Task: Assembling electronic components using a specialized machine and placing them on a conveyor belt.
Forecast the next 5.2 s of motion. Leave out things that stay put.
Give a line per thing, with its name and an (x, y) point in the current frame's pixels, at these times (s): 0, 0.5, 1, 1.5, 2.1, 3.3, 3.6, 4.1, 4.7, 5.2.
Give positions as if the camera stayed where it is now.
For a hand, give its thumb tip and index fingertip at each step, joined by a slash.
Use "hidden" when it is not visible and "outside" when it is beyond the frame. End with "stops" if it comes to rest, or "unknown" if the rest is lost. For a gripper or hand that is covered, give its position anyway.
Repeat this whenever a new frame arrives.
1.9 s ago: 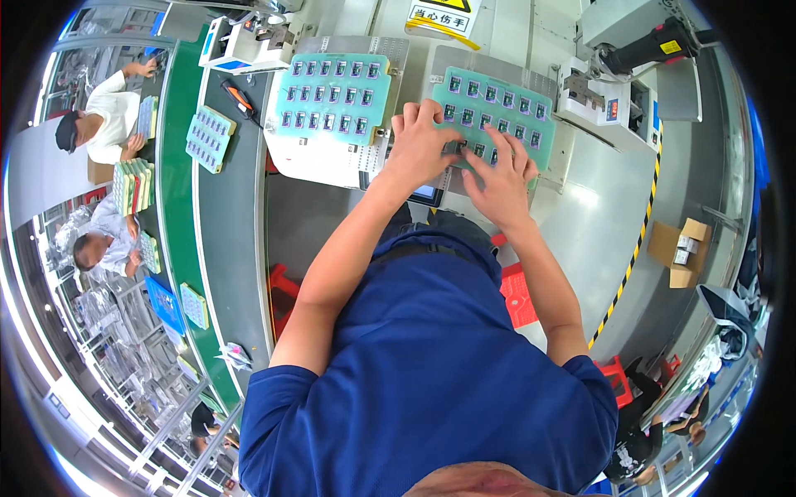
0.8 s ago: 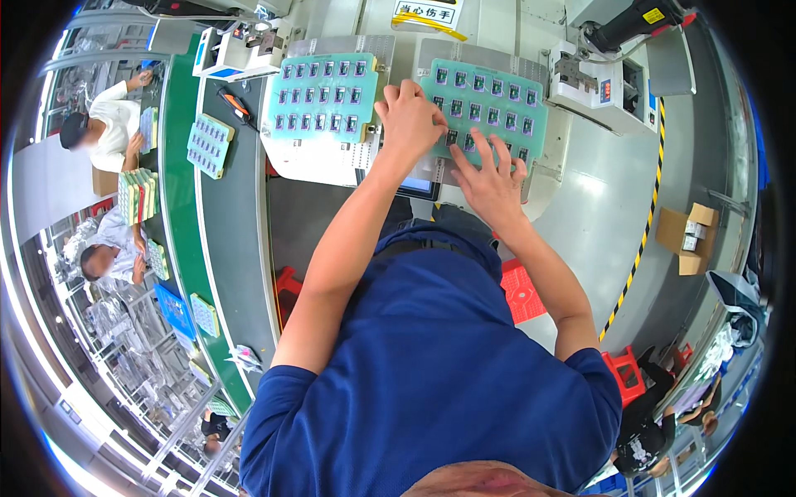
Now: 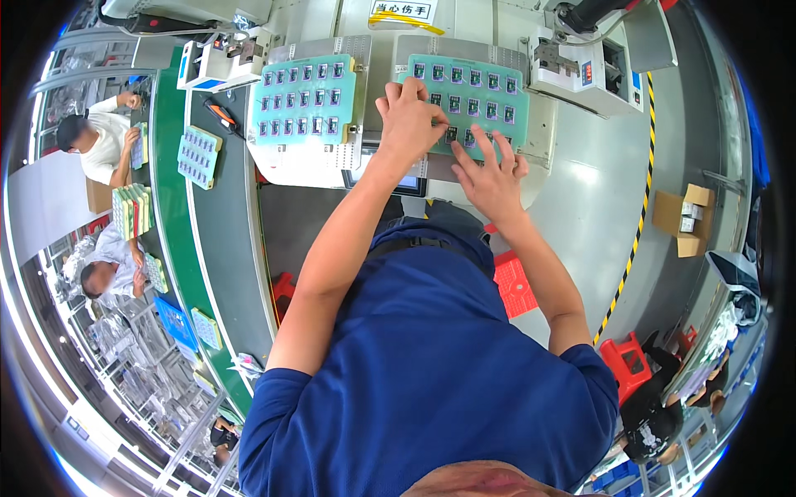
left hand: (440, 128)/(441, 123) (459, 144)/(466, 127) (460, 131)/(462, 127) (479, 141)/(486, 132) (484, 143)/(490, 131) (398, 142)/(397, 130) (356, 203)/(354, 198) (333, 262)/(332, 260) (316, 256)/(317, 252) (268, 108)/(273, 101)
right hand: (459, 167)/(458, 149) (486, 155)/(486, 135) (476, 166)/(475, 154) (495, 165)/(496, 148) (501, 171)/(500, 156) (468, 212)/(469, 210) (450, 180)/(450, 188) (465, 167)/(465, 177) (413, 202)/(414, 203) (401, 95)/(410, 82)

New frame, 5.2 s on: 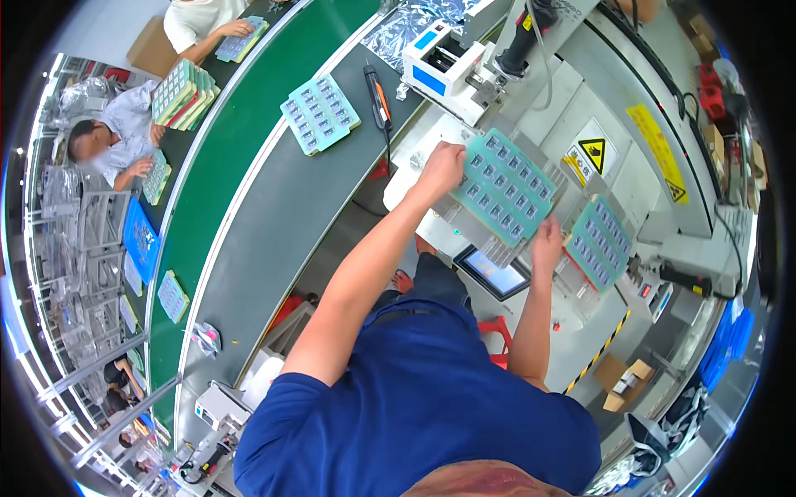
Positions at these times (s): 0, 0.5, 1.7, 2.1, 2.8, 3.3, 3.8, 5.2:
green component tray with yellow base: (502, 188) (504, 187) (229, 174) (216, 187) stops
left hand: (462, 153)/(462, 147) (463, 162)/(467, 160) (220, 200)/(219, 201) (207, 237)/(209, 234) (289, 350)/(290, 347) (308, 405)/(309, 401) (292, 410)/(292, 407) (280, 409)/(282, 405)
right hand: (543, 223)/(550, 216) (546, 220)/(541, 216) (239, 146)/(241, 147) (237, 148)/(238, 142) (211, 363)/(209, 359) (203, 389)/(204, 382) (207, 394)/(207, 385) (216, 399)/(218, 397)

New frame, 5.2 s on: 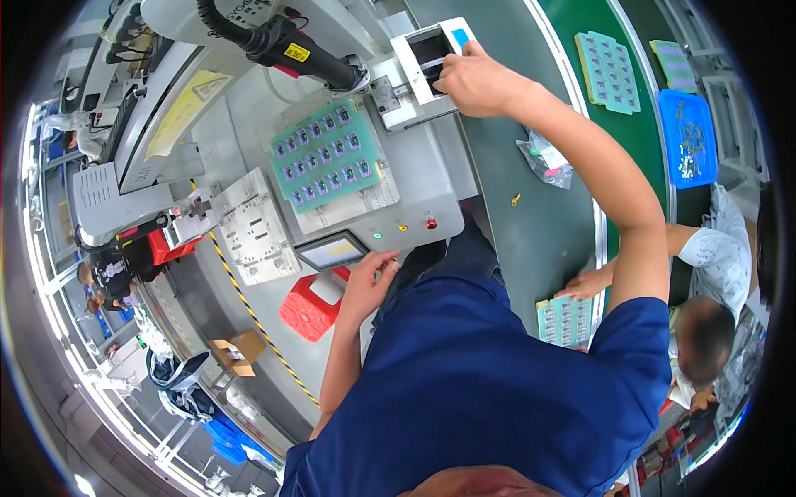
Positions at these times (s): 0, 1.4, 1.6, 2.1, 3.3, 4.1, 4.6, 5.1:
left hand: (395, 265)/(397, 253) (392, 264)/(394, 253) (394, 262)/(396, 251) (390, 264)/(392, 254) (417, 254)/(418, 242) (427, 257)/(432, 255) (425, 270)/(429, 271) (442, 289)/(441, 291)
right hand: (461, 90)/(461, 90) (461, 110)/(460, 91) (457, 108)/(455, 90) (473, 107)/(471, 98) (489, 81)/(491, 74) (492, 243)/(490, 237) (484, 269)/(483, 263) (476, 316)/(477, 311)

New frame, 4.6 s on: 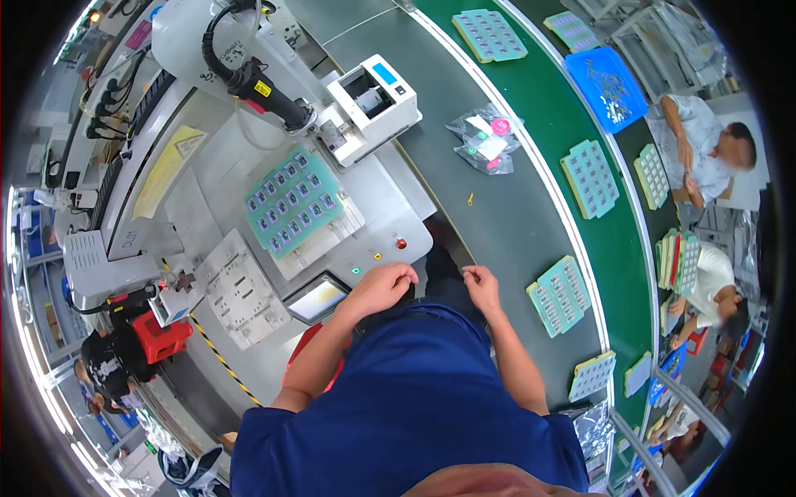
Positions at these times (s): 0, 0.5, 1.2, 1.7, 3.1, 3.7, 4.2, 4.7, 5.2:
green component tray: (560, 296) (560, 296) (560, 296) (560, 296) (543, 276) (536, 299) (546, 304) (544, 301) (530, 298)
left hand: (408, 278)/(413, 279) (432, 298)/(432, 301) (509, 339)/(504, 342) (521, 363)/(518, 360) (516, 233)/(515, 235) (553, 262)/(552, 260) (585, 260)/(585, 256) (518, 320)/(518, 315) (512, 284)/(512, 283)
right hand: (467, 273)/(464, 268) (476, 320)/(476, 317) (501, 363)/(499, 358) (492, 385)/(491, 381) (576, 286)/(564, 280) (532, 336)/(521, 333) (540, 354)/(538, 350) (578, 289)/(572, 285) (548, 317)/(546, 317)

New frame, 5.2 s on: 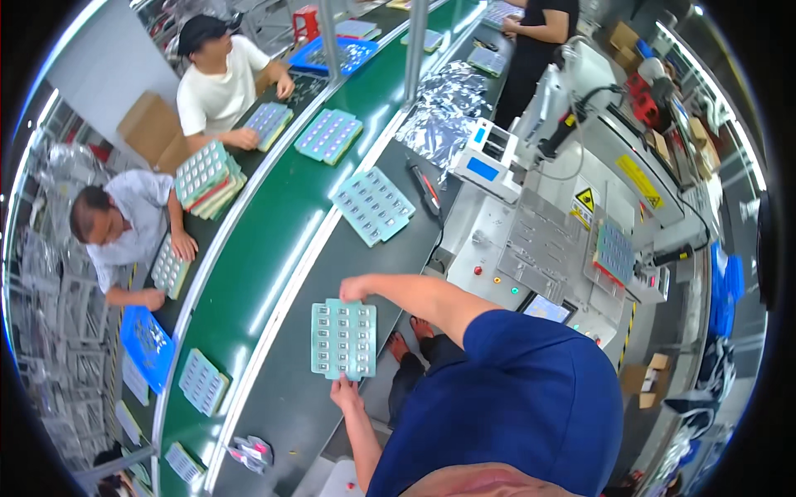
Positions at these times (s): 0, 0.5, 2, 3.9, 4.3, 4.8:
green component tray: (343, 339) (391, 310) (530, 249) hidden hidden hidden
left hand: (340, 373)/(341, 370) (348, 325)/(349, 326) (507, 229)/(503, 233) (362, 487)/(355, 484) outside/(418, 496) (405, 495)/(405, 492)
right hand: (349, 308)/(352, 304) (435, 296)/(432, 301) (562, 264)/(556, 266) outside outside outside

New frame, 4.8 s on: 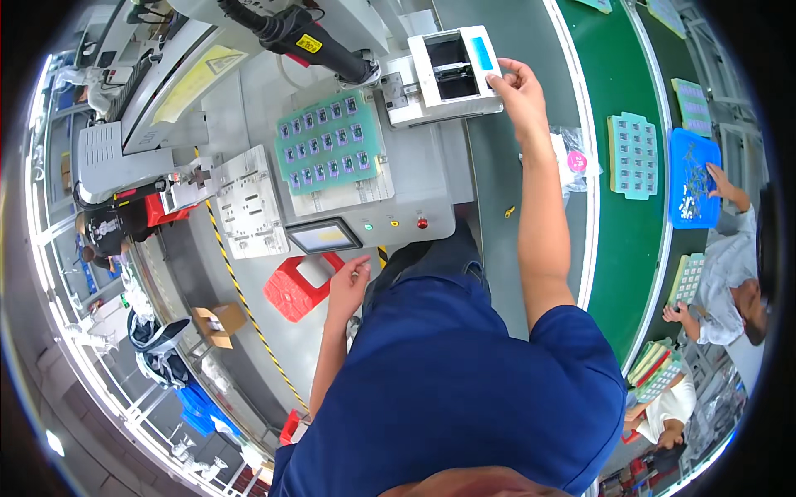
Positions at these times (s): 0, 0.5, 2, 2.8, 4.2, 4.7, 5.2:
left hand: (366, 267)/(366, 259) (367, 262)/(366, 253) (373, 275)/(371, 266) (374, 274)/(371, 264) (379, 269)/(377, 260) (440, 263)/(443, 252) (464, 342)/(475, 337)
right hand: (488, 75)/(497, 61) (492, 74)/(497, 58) (496, 77)/(503, 64) (497, 76)/(501, 64) (498, 77)/(504, 65) (427, 245)/(427, 227) (446, 329)/(456, 323)

